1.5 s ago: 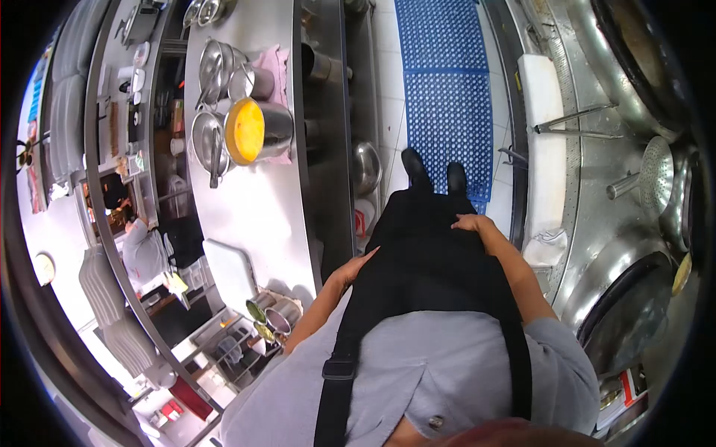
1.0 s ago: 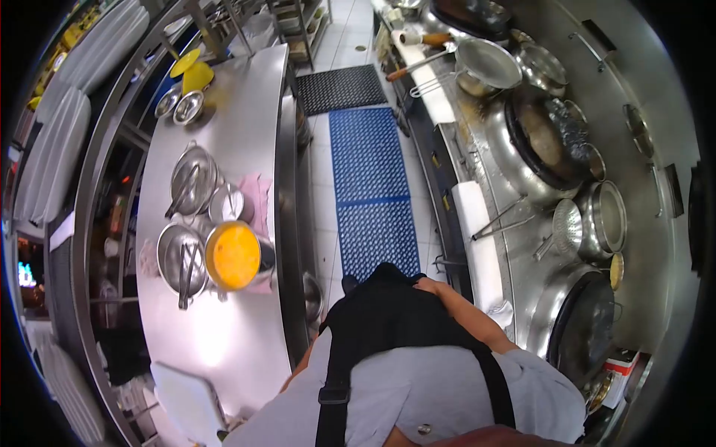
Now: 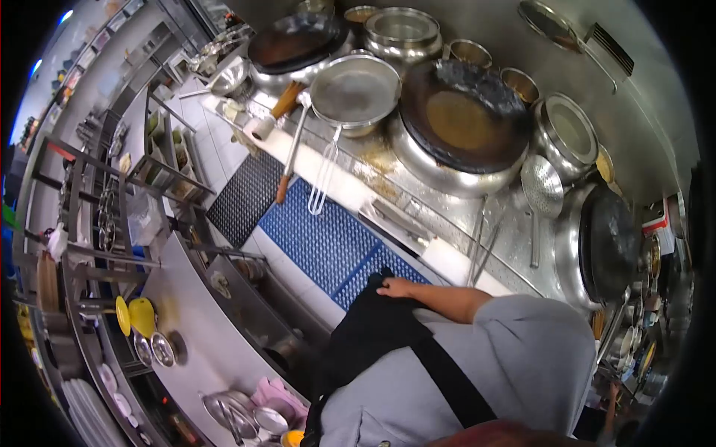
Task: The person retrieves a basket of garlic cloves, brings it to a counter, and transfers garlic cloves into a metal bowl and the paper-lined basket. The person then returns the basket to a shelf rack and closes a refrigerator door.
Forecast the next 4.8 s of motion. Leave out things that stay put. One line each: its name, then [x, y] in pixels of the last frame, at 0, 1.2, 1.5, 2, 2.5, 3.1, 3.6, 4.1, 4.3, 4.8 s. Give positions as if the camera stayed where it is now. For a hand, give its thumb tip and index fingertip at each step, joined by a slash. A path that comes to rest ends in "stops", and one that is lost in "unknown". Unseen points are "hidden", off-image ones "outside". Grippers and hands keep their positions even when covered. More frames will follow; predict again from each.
white plastic garlic basket: hidden [190, 190] [190, 190] [190, 190] [190, 190] [190, 190] [190, 190] [199, 180] [206, 176] [208, 146]
clear bag of garlic cloves: hidden hidden hidden hidden hidden hidden hidden [196, 172] [208, 166] [213, 139]
brown paper liner: hidden hidden hidden hidden hidden hidden hidden [202, 189] [210, 186] [216, 154]
left hand: [321, 346]/[322, 347] [221, 286]/[228, 290] [223, 286]/[230, 293] [141, 169]/[143, 166] [124, 127]/[127, 122] [129, 124]/[130, 125] [147, 134]/[140, 134] [145, 139]/[136, 141] [147, 135]/[138, 139] [144, 137]/[138, 135]
right hand: [375, 292]/[382, 286] [208, 219]/[211, 218] [197, 197]/[200, 199] [178, 155]/[180, 157] [172, 133]/[176, 133] [181, 153]/[184, 153] [197, 173]/[200, 175] [200, 166]/[205, 167] [212, 159]/[217, 160] [214, 137]/[220, 136]

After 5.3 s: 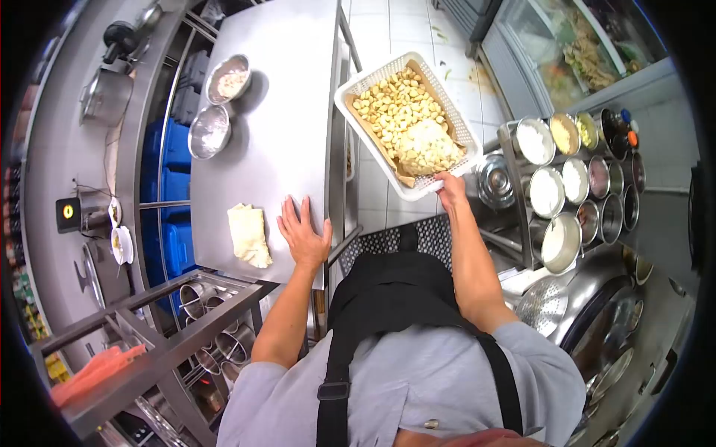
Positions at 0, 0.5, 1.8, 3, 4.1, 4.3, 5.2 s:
white plastic garlic basket: [408, 125] [362, 68] [274, 9] [274, 9] [273, 21] [274, 12] [281, 22]
clear bag of garlic cloves: [428, 149] [383, 92] [276, 28] [229, 34] [239, 116] stops
brown paper liner: [403, 125] [360, 73] [283, 37] [283, 37] [276, 39] [278, 30] [286, 36]
left hand: [326, 223]/[305, 197] [323, 227]/[302, 205] [269, 32]/[260, 29] [203, 42]/[208, 45] [240, 43]/[232, 52] [225, 14]/[219, 18] [252, 40]/[237, 56]
right hand: [436, 176]/[439, 163] [406, 110]/[404, 103] [277, 25]/[265, 18] outside outside outside outside

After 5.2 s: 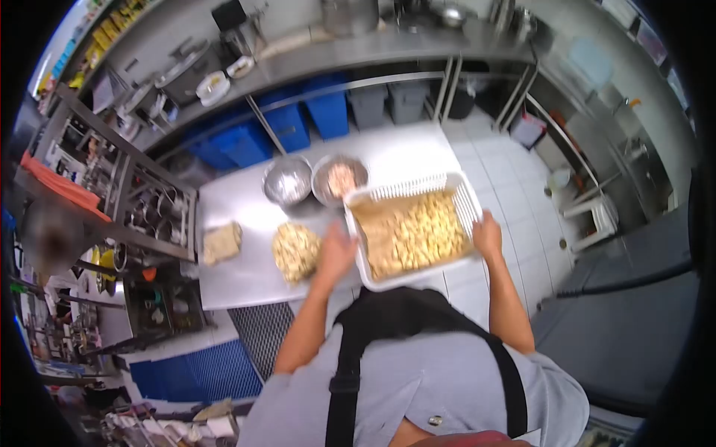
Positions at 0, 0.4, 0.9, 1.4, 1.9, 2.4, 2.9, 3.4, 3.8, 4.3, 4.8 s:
white plastic garlic basket: [415, 230] [422, 219] [425, 204] [406, 205] stops
brown paper liner: [411, 234] [418, 225] [426, 208] [418, 200] stops
small steel bowl: hidden [529, 18] [529, 18] [529, 18] [529, 18] [529, 18] [525, 15] [514, 7] [502, 59] [503, 100] [438, 107]
left hand: [355, 238]/[341, 227] [378, 243]/[369, 230] [449, 213]/[434, 192] [534, 168]/[534, 159] [529, 99]/[528, 94] [495, 146]/[489, 148] [547, 158]/[539, 159] [523, 98]/[517, 101] [527, 74]/[519, 74] [543, 171]/[540, 181] [507, 177]/[505, 193]
right hand: [477, 222]/[482, 214] [483, 212]/[488, 204] [527, 232]/[523, 231] [551, 217]/[546, 217] [556, 142]/[552, 144] [533, 64]/[531, 65] [527, 20]/[527, 20] [522, 8]/[520, 8] [505, 51]/[502, 54] [505, 94]/[502, 93] [458, 101]/[453, 101]

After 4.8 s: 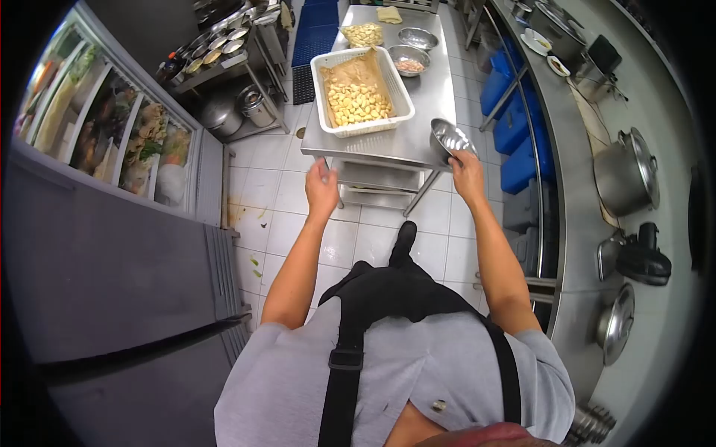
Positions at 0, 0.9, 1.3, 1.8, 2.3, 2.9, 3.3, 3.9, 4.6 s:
white plastic garlic basket: [360, 92] [360, 92] [360, 92] [360, 92] [360, 92] [360, 92] [360, 92] [360, 92] [347, 98]
brown paper liner: [356, 92] [356, 87] [355, 95] [357, 87] [354, 94] [359, 90] [360, 90] [354, 93] [349, 107]
small steel bowl: [451, 142] [432, 113] stops
left hand: [335, 170]/[322, 161] [333, 76]/[328, 70] [325, 69]/[322, 70] [331, 65]/[328, 64] [330, 55]/[329, 61] [335, 56]/[332, 59] [340, 61]/[333, 59] [355, 68]/[354, 66] [316, 82]/[319, 82]
right hand: [452, 160]/[452, 154] [371, 79]/[387, 60] [373, 75]/[380, 74] [372, 63]/[375, 66] [350, 74]/[344, 67] [376, 59]/[369, 47] [377, 54]/[377, 54] [368, 62]/[367, 54] [377, 119]/[382, 115]

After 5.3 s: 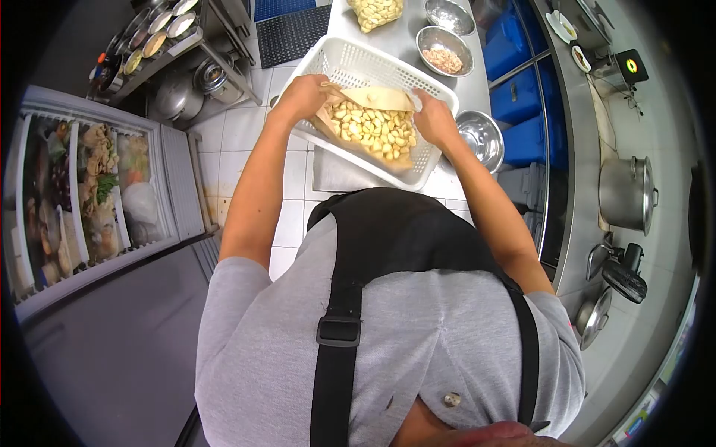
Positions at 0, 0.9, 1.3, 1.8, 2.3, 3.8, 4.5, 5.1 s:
brown paper liner: [367, 123] [363, 132] [361, 125] [400, 96] [487, 123] [501, 113] [514, 105] [525, 107]
left hand: [322, 94]/[328, 89] [314, 108]/[320, 97] [317, 112]/[321, 100] [346, 57]/[350, 54] [495, 85]/[495, 76] [528, 110]/[531, 63] [496, 89]/[484, 97] [499, 97]/[496, 97]
right hand: [418, 111]/[416, 97] [404, 152]/[403, 151] [402, 148]/[406, 147] [464, 125]/[466, 123] [497, 158]/[496, 155] [532, 146]/[527, 128] [493, 132]/[496, 121] [520, 94]/[522, 91]

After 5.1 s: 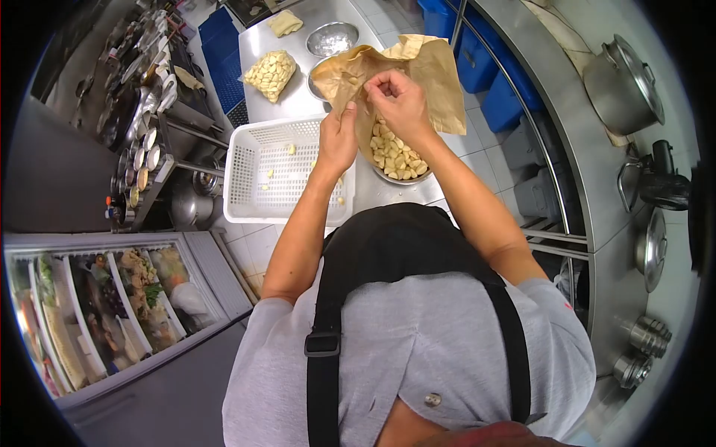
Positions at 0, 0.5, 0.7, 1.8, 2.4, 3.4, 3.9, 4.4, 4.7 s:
brown paper liner: [392, 89] [393, 88] [383, 91] [390, 94] [387, 94] [399, 114] [412, 101] [297, 92] [221, 137]
left hand: [351, 105]/[359, 102] [352, 93]/[366, 93] [338, 90]/[353, 91] [347, 101]/[360, 100] [371, 128]/[370, 127] [380, 138]/[378, 137] [362, 118]/[365, 117] [252, 133]/[254, 123] [193, 177]/[194, 164]
right hand: [364, 86]/[367, 82] [362, 86]/[364, 83] [373, 98]/[376, 93] [422, 132]/[418, 124] [425, 117]/[422, 118] [445, 146]/[442, 140] [453, 124]/[450, 123] [370, 71]/[358, 71] [335, 175]/[321, 163]

